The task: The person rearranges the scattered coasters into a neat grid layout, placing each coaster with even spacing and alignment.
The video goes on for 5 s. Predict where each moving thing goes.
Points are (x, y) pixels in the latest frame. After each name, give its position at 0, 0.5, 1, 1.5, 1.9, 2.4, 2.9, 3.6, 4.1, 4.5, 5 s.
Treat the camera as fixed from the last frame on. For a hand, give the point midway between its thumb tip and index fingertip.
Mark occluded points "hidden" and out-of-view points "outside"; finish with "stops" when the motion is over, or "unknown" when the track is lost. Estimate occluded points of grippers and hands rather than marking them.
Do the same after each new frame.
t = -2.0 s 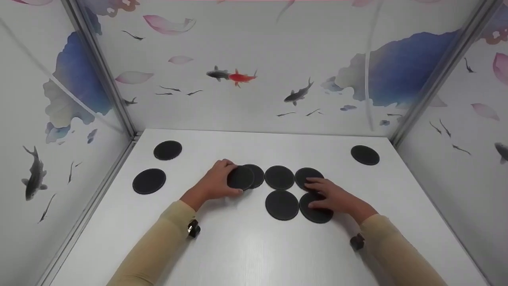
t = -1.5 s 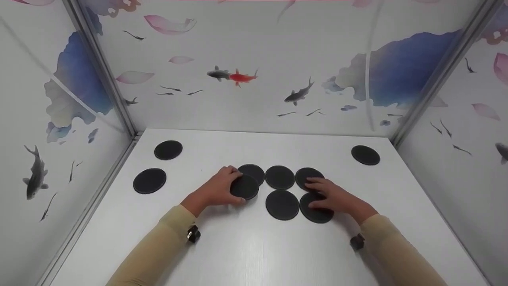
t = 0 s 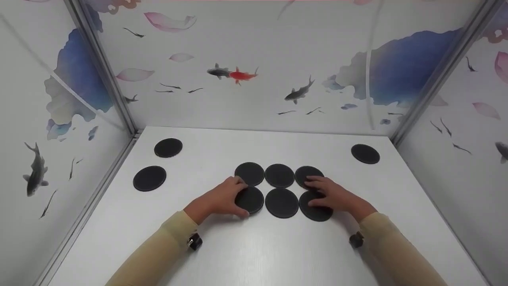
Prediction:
left hand: (252, 200) (253, 202) (253, 203) (254, 203) (253, 202) (239, 191) (194, 172) (161, 173) (161, 176) stops

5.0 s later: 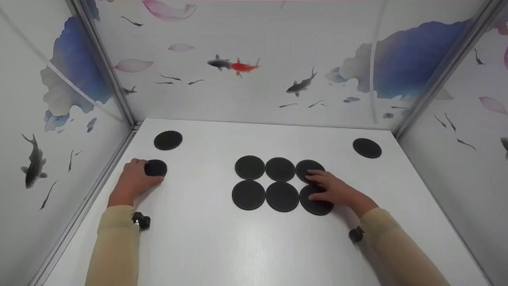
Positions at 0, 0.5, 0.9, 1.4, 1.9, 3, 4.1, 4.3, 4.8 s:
round black coaster: (152, 171) (164, 171) (183, 171) (205, 180) (218, 190) (241, 215) (247, 227) stops
left hand: (161, 171) (174, 171) (191, 172) (211, 181) (225, 191) (247, 215) (256, 228) stops

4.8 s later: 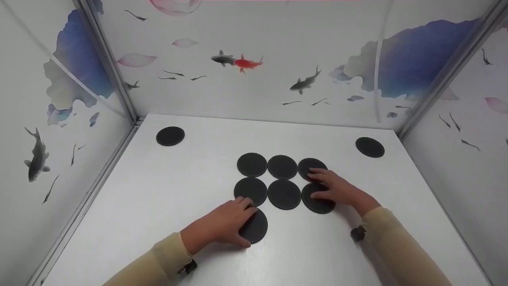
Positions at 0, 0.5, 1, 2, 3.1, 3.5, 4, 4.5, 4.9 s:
left hand: (258, 226) (258, 226) (258, 228) (241, 187) (174, 139) (173, 140) (175, 138) (177, 140) (176, 142)

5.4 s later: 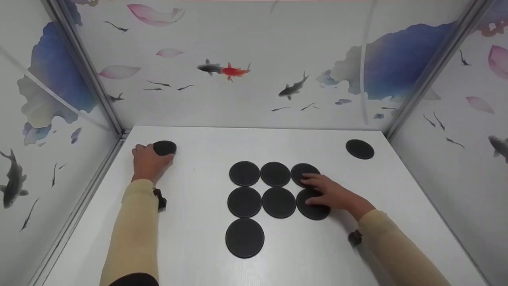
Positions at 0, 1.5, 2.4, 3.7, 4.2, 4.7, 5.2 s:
round black coaster: (163, 149) (208, 157) (230, 167) (267, 204) (277, 221) (281, 232) (282, 237)
left hand: (168, 154) (211, 159) (234, 169) (270, 205) (280, 221) (285, 231) (286, 237)

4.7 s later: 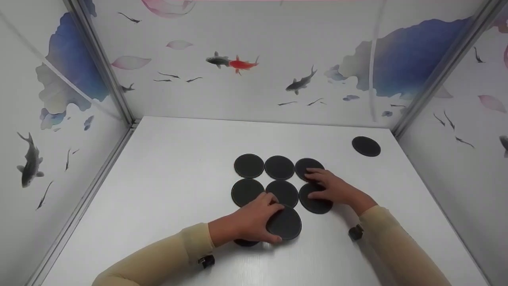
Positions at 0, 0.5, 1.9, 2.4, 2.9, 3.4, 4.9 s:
left hand: (286, 223) (287, 229) (287, 231) (287, 230) (275, 219) (254, 210) (255, 210)
right hand: (310, 186) (309, 186) (310, 186) (309, 186) (310, 186) (310, 186) (333, 159)

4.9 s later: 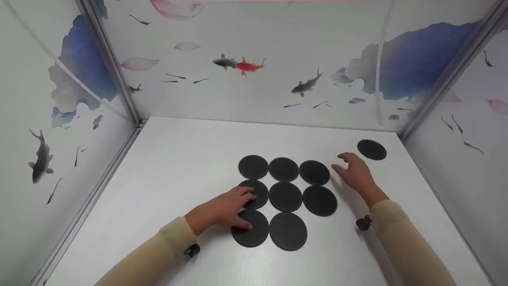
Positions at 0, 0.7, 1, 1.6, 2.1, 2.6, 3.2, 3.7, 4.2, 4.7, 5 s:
round black coaster: (371, 149) (371, 149) (371, 149) (372, 149) (370, 149) (370, 152) (365, 155) (353, 166) (339, 186) (330, 204) (326, 214)
right hand: (338, 162) (376, 150) (375, 150) (371, 150) (371, 152) (372, 155) (366, 158) (355, 169) (341, 189) (333, 208) (330, 218)

